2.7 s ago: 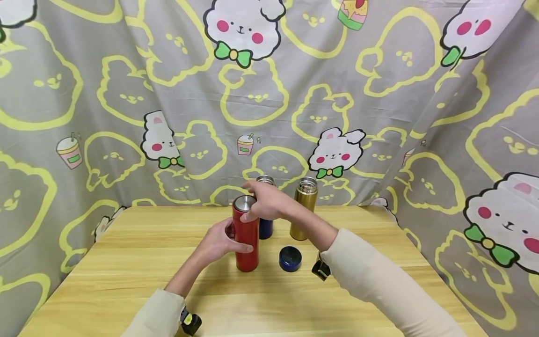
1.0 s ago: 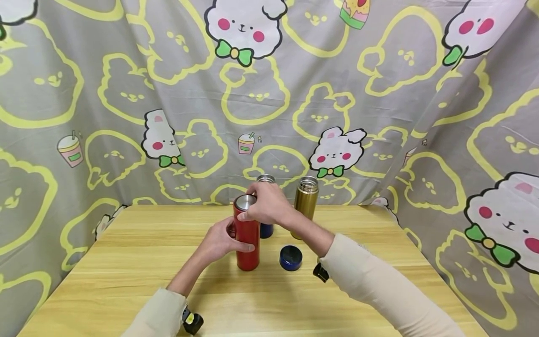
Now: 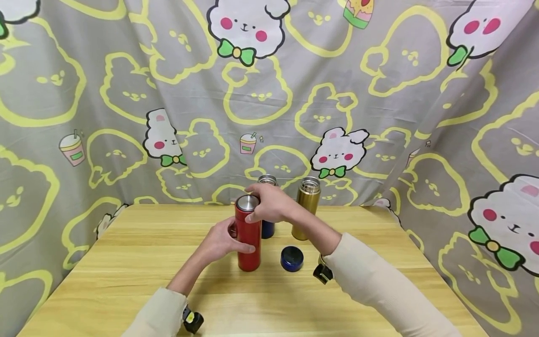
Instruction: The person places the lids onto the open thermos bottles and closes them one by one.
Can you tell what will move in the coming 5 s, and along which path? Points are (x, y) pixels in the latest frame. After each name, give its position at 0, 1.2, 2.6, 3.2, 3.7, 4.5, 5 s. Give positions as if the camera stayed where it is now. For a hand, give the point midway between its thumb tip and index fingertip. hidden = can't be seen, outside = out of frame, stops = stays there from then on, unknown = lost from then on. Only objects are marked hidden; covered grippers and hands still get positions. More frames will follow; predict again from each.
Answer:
red thermos bottle: (248, 243) (249, 244) (249, 244) (226, 234) (198, 221) (162, 219) (159, 220)
red lid with steel top: (248, 206) (248, 206) (250, 206) (224, 199) (193, 185) (154, 186) (147, 186)
left hand: (252, 237) (252, 236) (252, 235) (229, 228) (198, 215) (160, 217) (154, 217)
right hand: (245, 205) (244, 208) (245, 206) (272, 213) (295, 223) (305, 232) (306, 234)

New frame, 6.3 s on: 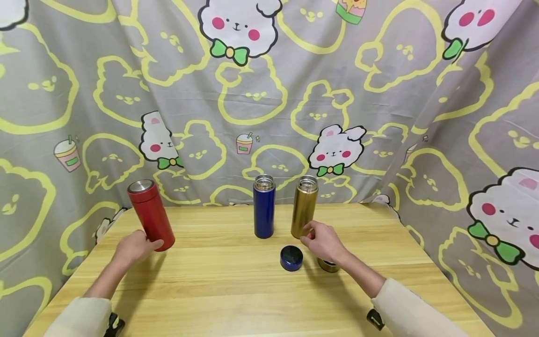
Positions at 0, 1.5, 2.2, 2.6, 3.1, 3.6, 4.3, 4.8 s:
blue lid with black top: (291, 257) (291, 257) (288, 257) (289, 257) (290, 253) (295, 245) stops
left hand: (153, 246) (233, 253) (258, 261) (262, 262) (259, 255) (253, 223) (263, 204) (265, 205)
right hand: (304, 237) (291, 244) (286, 260) (288, 260) (289, 257) (293, 250) stops

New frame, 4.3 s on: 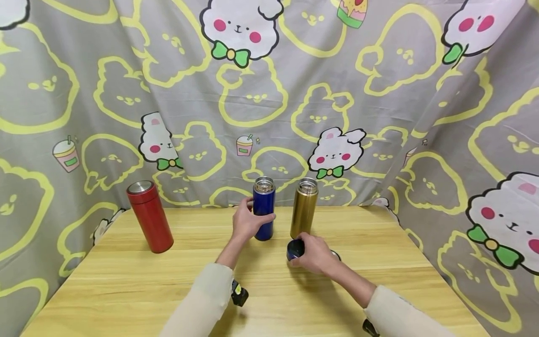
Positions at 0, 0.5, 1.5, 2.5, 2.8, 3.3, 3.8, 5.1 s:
blue thermos bottle: (264, 211) (264, 211) (268, 224) (268, 237) stops
blue lid with black top: (296, 250) (295, 250) (295, 247) (300, 245) (303, 237) (298, 217) (292, 198) (267, 199)
left hand: (263, 206) (265, 207) (270, 221) (270, 234) stops
right hand: (294, 254) (292, 255) (294, 252) (297, 250) (302, 240) (295, 220) (290, 199) (263, 202)

